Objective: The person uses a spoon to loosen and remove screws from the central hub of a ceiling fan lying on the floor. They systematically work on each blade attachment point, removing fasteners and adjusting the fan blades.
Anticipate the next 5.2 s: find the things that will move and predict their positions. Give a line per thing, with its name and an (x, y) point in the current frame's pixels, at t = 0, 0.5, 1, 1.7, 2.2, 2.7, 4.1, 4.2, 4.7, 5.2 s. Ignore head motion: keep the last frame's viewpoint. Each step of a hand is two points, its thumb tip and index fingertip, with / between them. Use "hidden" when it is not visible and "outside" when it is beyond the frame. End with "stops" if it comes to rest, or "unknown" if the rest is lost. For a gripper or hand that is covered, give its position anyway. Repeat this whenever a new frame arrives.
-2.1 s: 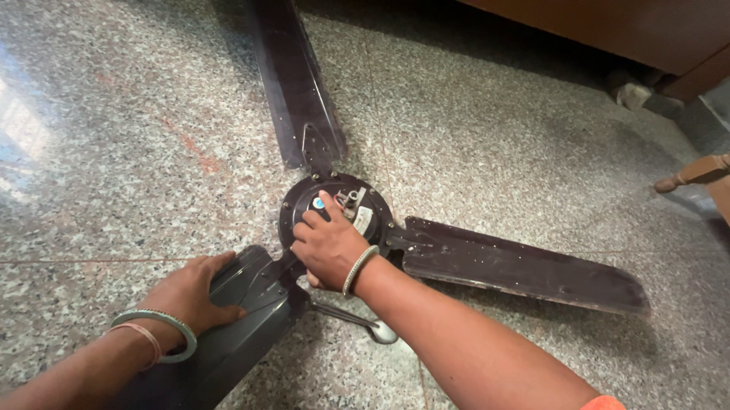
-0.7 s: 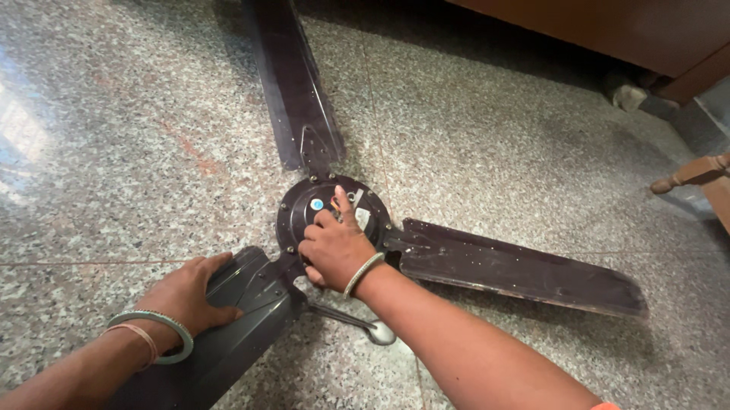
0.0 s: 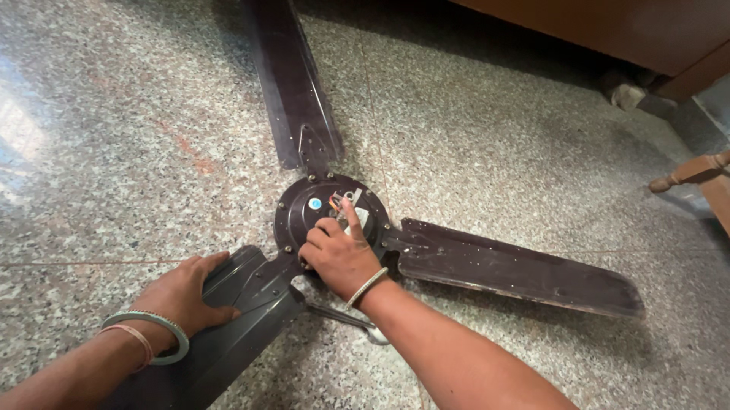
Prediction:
right hand: (313, 254)/(310, 257) (305, 266)/(311, 261) (321, 271)/(306, 262) (302, 273)/(301, 262) (305, 268)/(303, 262) (301, 271)/(308, 262) (301, 272)/(306, 256) (298, 272)/(310, 262) (300, 273)/(309, 259) (305, 271)/(308, 258)

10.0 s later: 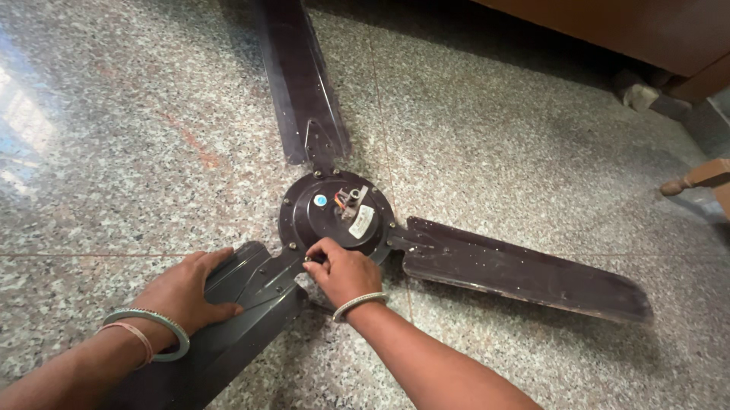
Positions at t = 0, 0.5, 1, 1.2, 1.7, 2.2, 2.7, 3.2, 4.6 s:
small metal screw: (307, 259) (309, 259) (314, 257) (313, 256) (300, 256) (287, 265) (250, 274) (227, 280) hidden
left hand: (239, 315)/(229, 250) (239, 315)/(229, 250) (237, 317)/(227, 252) (236, 318)/(225, 254) (235, 312)/(227, 248) (232, 304)/(215, 247) (229, 298)/(211, 243) (226, 300)/(217, 242) (221, 285)/(215, 230)
right hand: (306, 267)/(314, 258) (310, 265)/(313, 256) (316, 261)/(316, 254) (316, 261)/(315, 255) (302, 258)/(304, 253) (291, 266)/(292, 260) (252, 274)/(255, 266) (227, 282)/(234, 276) (267, 325)/(269, 321)

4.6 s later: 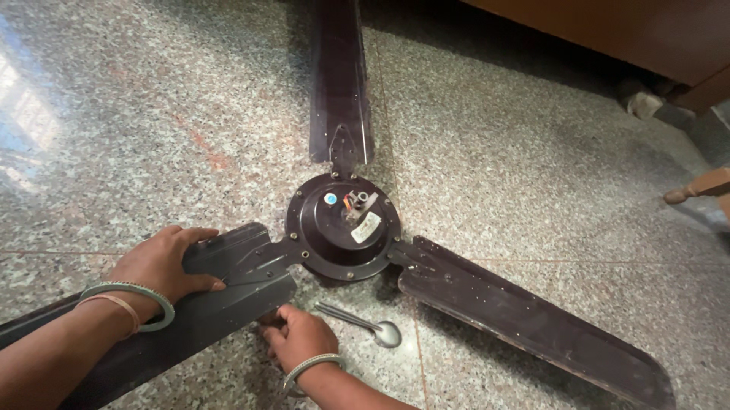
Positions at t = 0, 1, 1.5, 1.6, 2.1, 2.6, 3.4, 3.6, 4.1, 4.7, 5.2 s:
small metal washer: (305, 254) (305, 254) (307, 257) (309, 256) (310, 258) (310, 259) (317, 258) (315, 267) (300, 317) (281, 328) hidden
right hand: (266, 332)/(268, 328) (308, 267)/(310, 249) (305, 266)/(309, 257) (305, 265)/(310, 258) (307, 265)/(314, 256) (308, 261)/(315, 257) (317, 257)/(319, 261) (316, 266)/(316, 270) (303, 317)/(303, 320) (280, 333)/(281, 333) (280, 335)/(277, 336)

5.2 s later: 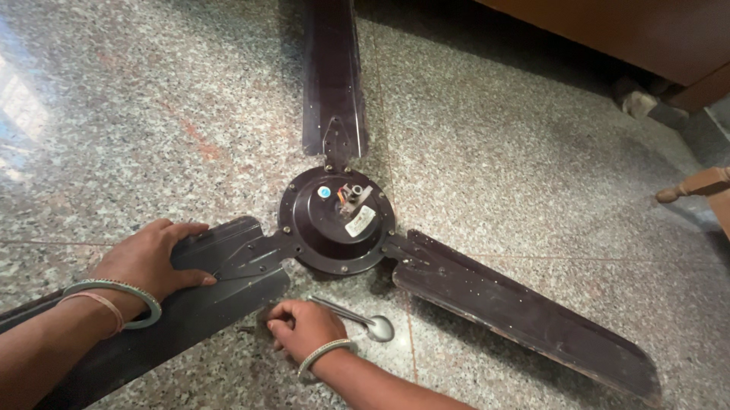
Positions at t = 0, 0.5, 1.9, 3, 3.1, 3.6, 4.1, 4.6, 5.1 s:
steel spoon: (356, 318) (320, 301) (301, 219) (294, 224) (288, 221) (290, 221) (291, 221) (306, 218) (290, 219)
right hand: (272, 325)/(270, 326) (320, 313)/(316, 298) (324, 220)/(316, 215) (312, 205)/(314, 200) (306, 202)/(306, 199) (285, 218)/(286, 219) (323, 222)/(316, 217) (332, 219)/(320, 217) (331, 222)/(323, 213)

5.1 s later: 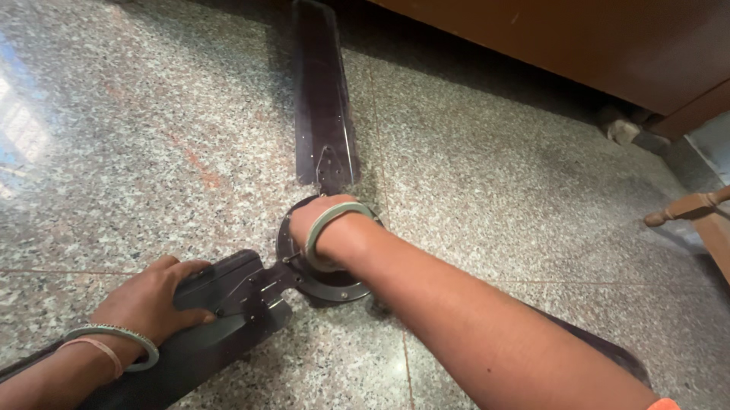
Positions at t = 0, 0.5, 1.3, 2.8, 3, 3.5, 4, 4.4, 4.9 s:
steel spoon: (293, 252) (307, 254) (295, 246) (286, 252) (299, 252) (287, 296) (309, 317) (326, 332) (344, 348)
right hand: (331, 251)/(323, 243) (326, 259)/(323, 249) (309, 217)/(308, 220) (299, 256)/(308, 253) (312, 248)/(319, 235) (316, 254)/(308, 242) (295, 371)/(317, 338) (355, 390)/(358, 364) (345, 362)/(354, 359)

